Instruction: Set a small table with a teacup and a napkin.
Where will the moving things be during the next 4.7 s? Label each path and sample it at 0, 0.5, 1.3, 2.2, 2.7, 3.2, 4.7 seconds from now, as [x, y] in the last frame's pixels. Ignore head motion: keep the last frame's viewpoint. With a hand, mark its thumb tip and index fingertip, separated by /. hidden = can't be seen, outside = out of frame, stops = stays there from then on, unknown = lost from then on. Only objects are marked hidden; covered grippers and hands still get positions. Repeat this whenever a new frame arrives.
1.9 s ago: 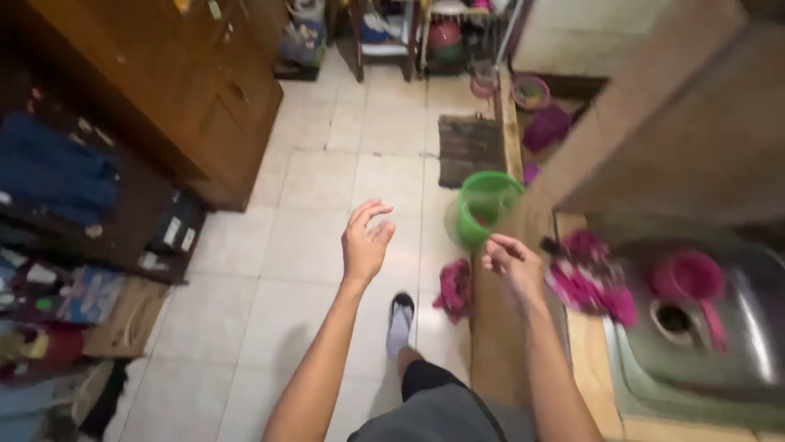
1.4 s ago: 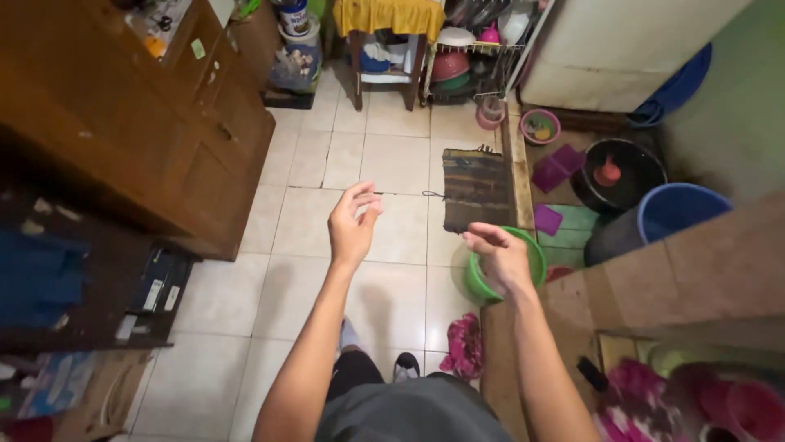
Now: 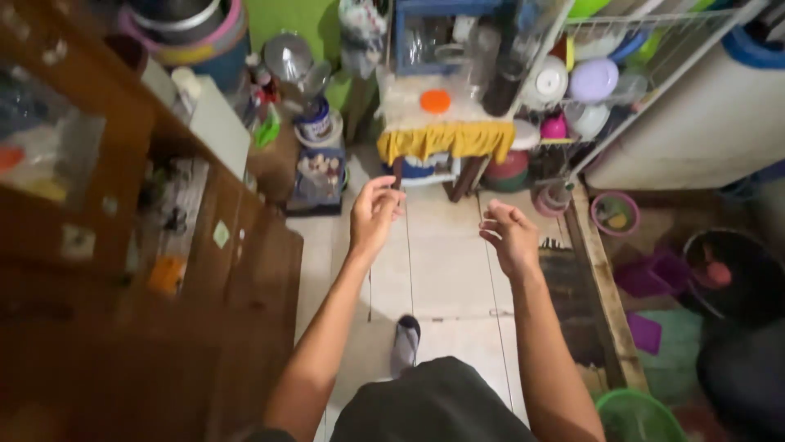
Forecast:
patterned white saucer: hidden hidden [444, 22] [458, 68] [456, 49] [434, 42] outside
left hand: [394, 195]/[393, 181] [385, 115]/[385, 105] [414, 46]/[426, 46] [445, 70]/[444, 69] [443, 63]/[444, 60] [425, 78]/[421, 74] outside
right hand: [495, 205]/[492, 208] [465, 128]/[461, 135] [448, 64]/[445, 66] [458, 38]/[454, 40] [450, 40]/[447, 45] [439, 44]/[440, 53] outside

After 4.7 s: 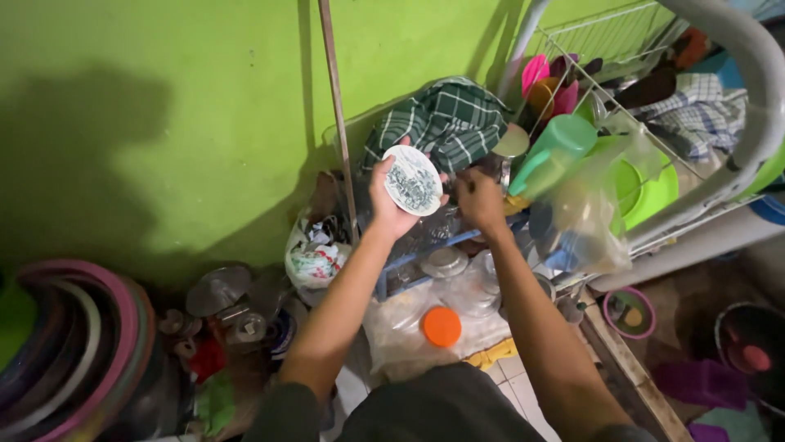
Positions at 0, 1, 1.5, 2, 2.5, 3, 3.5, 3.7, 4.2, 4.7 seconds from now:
patterned white saucer: [412, 180] [402, 171] [394, 197] [385, 273] [402, 341] outside outside outside outside hidden
patterned white teacup: hidden [447, 150] [426, 155] [397, 253] [400, 347] outside outside outside outside hidden
left hand: [387, 158]/[407, 138] [378, 150]/[396, 131] [359, 173]/[387, 161] [359, 247]/[381, 231] [381, 309]/[414, 297] [534, 426]/[590, 400] outside outside outside unknown
right hand: [460, 179]/[461, 172] [461, 157]/[463, 152] [450, 183]/[448, 172] [439, 283]/[421, 271] [425, 375]/[423, 373] outside outside outside outside unknown

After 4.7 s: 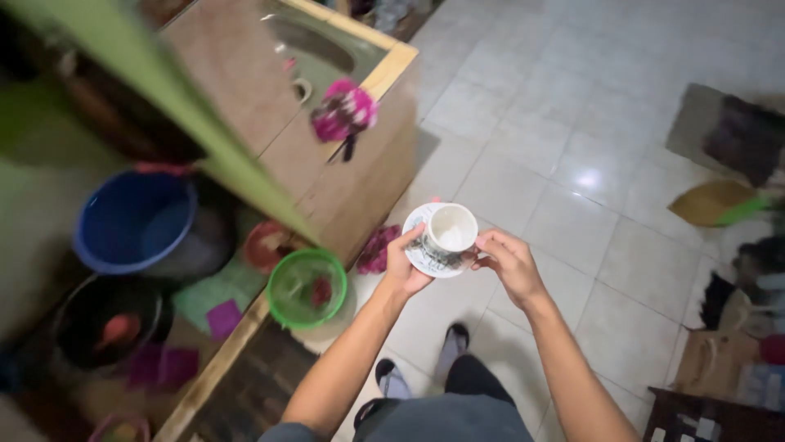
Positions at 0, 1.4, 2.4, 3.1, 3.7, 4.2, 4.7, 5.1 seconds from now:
patterned white saucer: [437, 244] outside outside outside outside outside outside outside
patterned white teacup: [450, 233] outside outside outside outside outside outside outside
left hand: [422, 224]/[438, 202] outside outside outside outside outside outside outside
right hand: [483, 238]/[472, 246] outside outside outside outside outside outside outside

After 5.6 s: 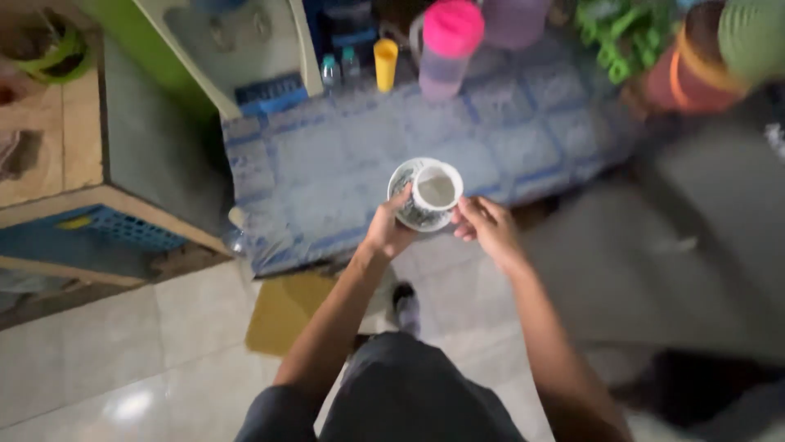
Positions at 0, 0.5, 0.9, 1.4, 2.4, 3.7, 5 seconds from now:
patterned white saucer: [422, 196] [380, 142] [368, 145] [351, 157] stops
patterned white teacup: [437, 189] [387, 116] [370, 125] [350, 139] [351, 146] stops
left hand: [406, 185]/[425, 180] [364, 134]/[378, 130] [355, 148]/[364, 142] [354, 168]/[342, 162] [357, 173]/[337, 176] [355, 117]/[356, 117] [494, 170]/[489, 160]
right hand: [466, 200]/[457, 212] [415, 123]/[411, 137] [392, 130]/[395, 142] [371, 143]/[375, 151] [369, 149]/[374, 157] [431, 94]/[428, 100] [590, 184]/[582, 188]

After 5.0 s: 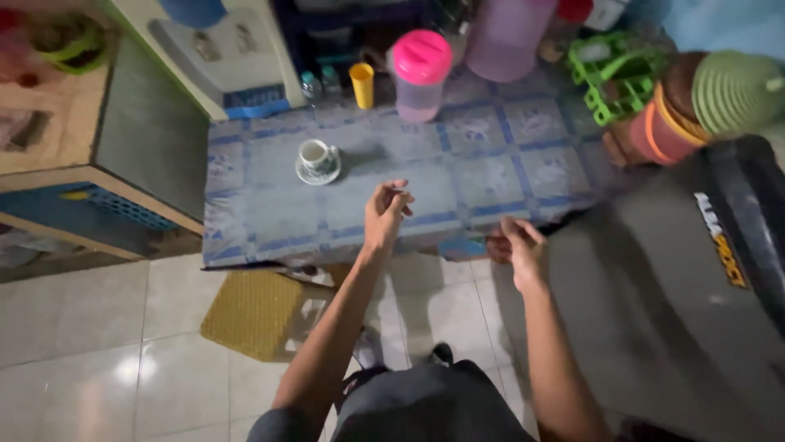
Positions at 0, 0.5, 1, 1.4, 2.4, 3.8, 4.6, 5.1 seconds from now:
metal spoon: hidden hidden hidden hidden hidden [412, 74] [287, 178] [284, 173]
metal spoon: hidden hidden hidden hidden hidden [414, 78] [320, 171] [326, 144]
left hand: [404, 195]/[404, 185] [435, 193]/[435, 183] [412, 101]/[410, 90] [417, 63]/[417, 51] [444, 15]/[440, 5] [416, 81]/[414, 87] [295, 185]/[299, 189] [291, 178]/[295, 182]
right hand: [506, 222]/[502, 225] [543, 225]/[537, 227] [499, 117]/[499, 115] [479, 73]/[480, 67] [465, 15]/[463, 9] [423, 90]/[419, 85] [322, 185]/[322, 185] [328, 157]/[328, 157]

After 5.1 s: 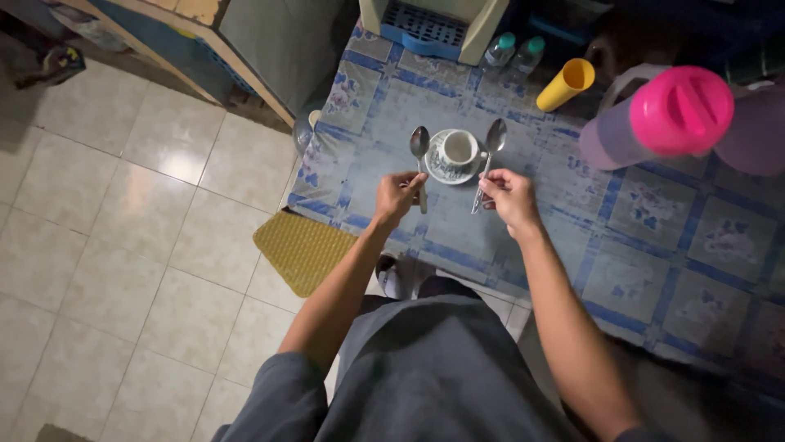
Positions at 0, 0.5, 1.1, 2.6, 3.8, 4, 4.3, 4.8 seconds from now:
metal spoon: [421, 167] [428, 153] [436, 153] hidden [435, 156] stops
metal spoon: [488, 163] [493, 143] [504, 140] [473, 108] [528, 372] outside outside outside
left hand: [424, 175]/[424, 176] [428, 162]/[434, 162] [433, 160]/[431, 159] [472, 118]/[470, 109] [417, 297]/[422, 289] [458, 364]/[463, 356] outside outside
right hand: [481, 181]/[480, 178] [487, 159]/[486, 158] [498, 156]/[496, 153] [484, 158]/[475, 149] [501, 404]/[503, 394] outside outside outside

